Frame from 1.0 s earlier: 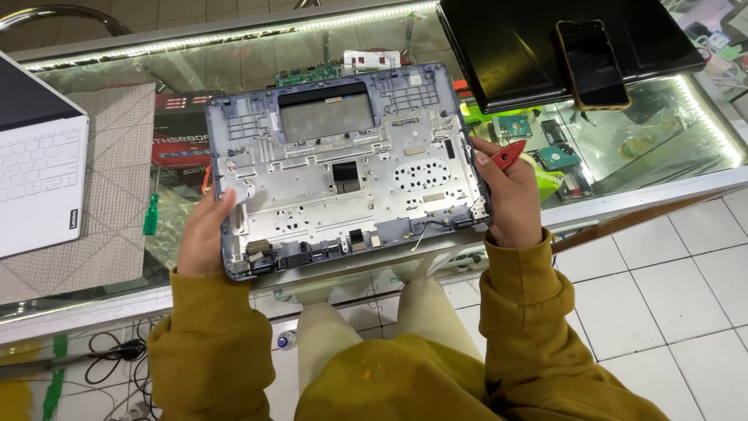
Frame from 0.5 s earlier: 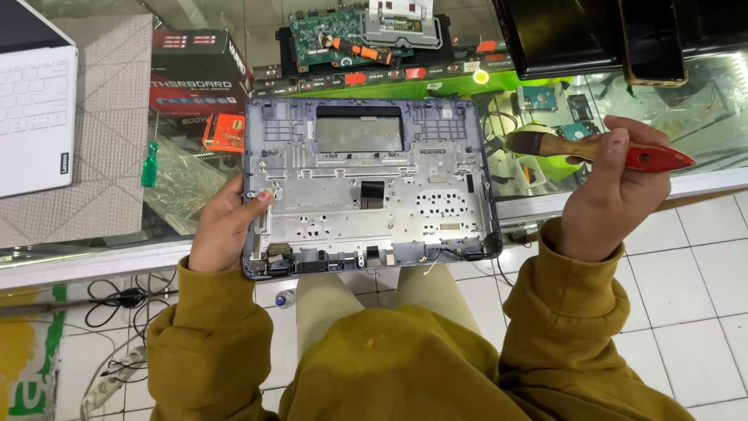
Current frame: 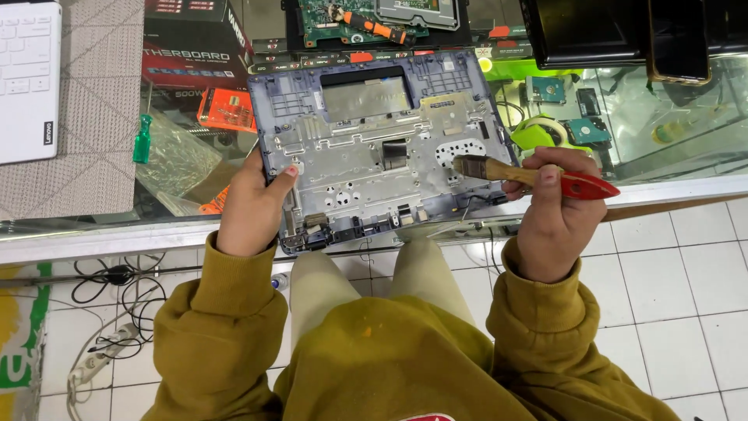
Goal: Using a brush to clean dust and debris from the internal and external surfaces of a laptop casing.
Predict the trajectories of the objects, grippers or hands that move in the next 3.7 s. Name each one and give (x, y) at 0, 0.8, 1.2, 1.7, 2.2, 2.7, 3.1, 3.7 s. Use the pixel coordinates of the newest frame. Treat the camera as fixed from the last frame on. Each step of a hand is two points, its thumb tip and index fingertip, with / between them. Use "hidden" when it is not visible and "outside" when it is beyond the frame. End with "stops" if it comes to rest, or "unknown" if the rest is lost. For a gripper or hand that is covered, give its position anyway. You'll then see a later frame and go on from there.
red-tipped wooden brush: (533, 177) (480, 200) (414, 250) (386, 270) (430, 249) (448, 193) (448, 179) (536, 104)
left hand: (290, 167)/(291, 145) (298, 174)/(281, 146) (319, 226)/(309, 200) (319, 227)/(306, 189) stops
right hand: (548, 167)/(538, 156) (489, 207)/(501, 201) (416, 278)/(424, 254) (371, 291)/(385, 275) (419, 255)/(421, 254) (457, 183)/(467, 180) (457, 163)/(462, 160) (531, 56)/(536, 41)

